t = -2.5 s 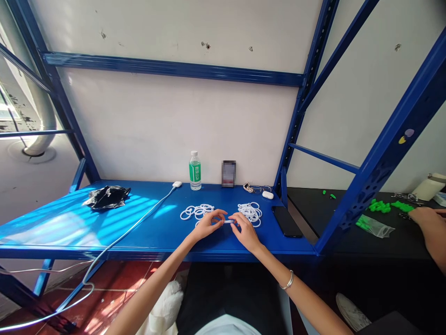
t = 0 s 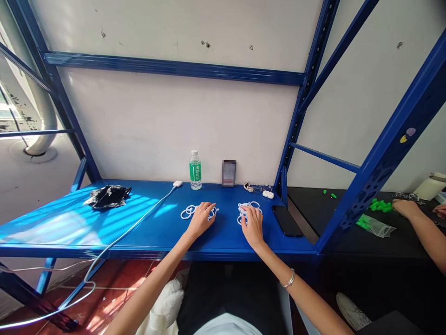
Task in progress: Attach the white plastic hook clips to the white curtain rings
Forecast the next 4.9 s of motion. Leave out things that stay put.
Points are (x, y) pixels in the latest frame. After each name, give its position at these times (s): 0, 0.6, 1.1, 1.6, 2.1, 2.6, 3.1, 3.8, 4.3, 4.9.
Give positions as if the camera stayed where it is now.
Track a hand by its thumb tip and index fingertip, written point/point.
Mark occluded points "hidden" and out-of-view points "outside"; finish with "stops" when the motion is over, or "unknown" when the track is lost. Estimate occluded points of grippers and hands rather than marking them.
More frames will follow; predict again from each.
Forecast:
white curtain ring with clip: hidden (244, 213) (232, 221) (232, 221) (232, 224) (233, 222) (233, 224) (224, 217) (217, 218) hidden
left hand: (215, 214)/(218, 204) (212, 213)/(215, 206) (233, 226)/(234, 210) (232, 221)/(234, 217) (237, 230)/(236, 216) (236, 227)/(236, 223) (236, 228)/(236, 230) (228, 221)/(228, 211) (216, 215)/(217, 206) (222, 216)/(224, 207)
right hand: (244, 215)/(240, 208) (249, 212)/(244, 209) (238, 218)/(231, 211) (235, 218)/(231, 212) (234, 220)/(237, 221) (236, 216)/(229, 219) (236, 217)/(230, 221) (239, 216)/(234, 212) (249, 211)/(248, 209) (249, 210)/(248, 208)

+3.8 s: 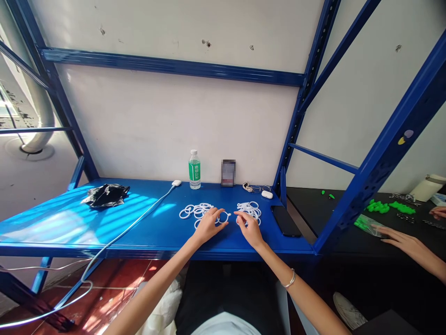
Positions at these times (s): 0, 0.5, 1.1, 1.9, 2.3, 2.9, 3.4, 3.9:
white curtain ring with clip: hidden hidden (251, 212) (232, 224) (233, 226) (233, 226) (230, 225) (217, 215)
left hand: (227, 220)/(226, 210) (214, 215)/(216, 205) (221, 216)/(223, 207) (236, 229)/(235, 228) (237, 232)/(235, 230) (237, 234)/(236, 229) (235, 231)/(234, 225) (217, 217)/(220, 207)
right hand: (238, 215)/(233, 212) (247, 211)/(247, 208) (248, 209)/(247, 207) (235, 217)/(229, 219) (234, 220)/(230, 221) (234, 221)/(230, 222) (234, 219)/(228, 219) (248, 213)/(245, 213)

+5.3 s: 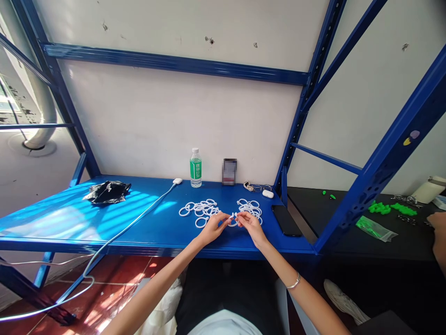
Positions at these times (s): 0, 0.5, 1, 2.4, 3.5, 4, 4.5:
white curtain ring with clip: (233, 221) (233, 222) (233, 223) (217, 211) hidden hidden hidden
left hand: (231, 220)/(232, 222) (236, 227)/(232, 226) (237, 230)/(237, 229) (217, 213)/(218, 201) (232, 222)/(235, 224) (238, 228)/(235, 231) (238, 229)/(234, 222)

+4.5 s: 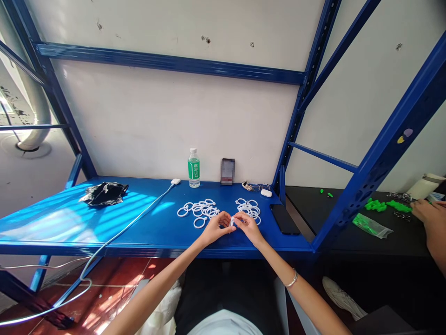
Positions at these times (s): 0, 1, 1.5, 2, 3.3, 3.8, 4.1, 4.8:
white curtain ring with clip: (232, 222) (234, 225) (219, 214) hidden hidden hidden hidden hidden
left hand: (236, 228)/(232, 221) (236, 231)/(236, 226) (222, 216)/(223, 208) (221, 213)/(222, 208) (229, 215)/(230, 222) (229, 215)/(231, 222) (232, 219)/(233, 224) (234, 223)/(236, 216)
right hand: (234, 219)/(231, 220) (236, 220)/(234, 224) (237, 220)/(237, 220) (236, 219)/(235, 222) (238, 218)/(236, 221) (242, 216)/(242, 220) (240, 215)/(236, 215) (237, 216)/(234, 217)

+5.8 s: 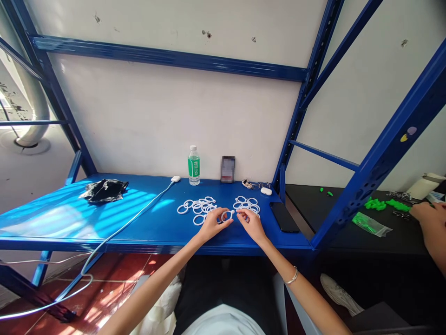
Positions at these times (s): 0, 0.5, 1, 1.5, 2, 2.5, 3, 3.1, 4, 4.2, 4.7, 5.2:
white curtain ring with clip: hidden hidden (232, 214) (233, 212) (234, 218) (234, 220) (235, 223) (235, 222) (218, 218) (218, 218) (218, 218) hidden
left hand: (233, 219)/(231, 213) (215, 208)/(214, 201) (225, 211)/(226, 210) (233, 216)/(232, 220) (238, 223)/(237, 214) (238, 227)/(238, 220) (238, 230)/(238, 225) (238, 227)/(238, 223) (215, 208)/(215, 200) (215, 208)/(216, 200) (216, 208)/(218, 202) (223, 211)/(227, 205)
right hand: (237, 214)/(236, 214) (241, 215)/(241, 220) (235, 220)/(232, 221) (240, 213)/(239, 212) (239, 213)/(235, 214) (238, 214)/(233, 218) (237, 217)/(235, 221) (236, 216)/(234, 220) (249, 212)/(242, 214) (250, 211)/(242, 213) (251, 212)/(243, 211) (243, 212)/(240, 204)

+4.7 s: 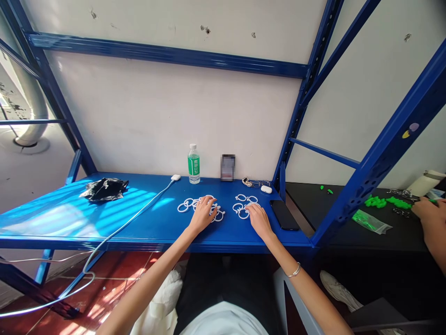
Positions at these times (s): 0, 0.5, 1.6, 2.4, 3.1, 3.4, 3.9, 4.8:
white curtain ring with clip: (243, 213) (238, 209) (233, 217) (233, 218) (233, 220) (228, 214) (219, 216) hidden
left hand: (216, 207)/(218, 200) (223, 209)/(228, 204) (236, 219)/(236, 218) (237, 224)/(237, 217) (237, 224)/(237, 219) (234, 217)/(232, 211) (217, 208)/(218, 199) (227, 214)/(229, 202)
right hand: (251, 210)/(243, 209) (243, 210)/(240, 202) (238, 213)/(232, 213) (238, 214)/(233, 214) (238, 216)/(233, 217) (239, 212)/(234, 211) (244, 218)/(236, 219) (239, 214)/(233, 206)

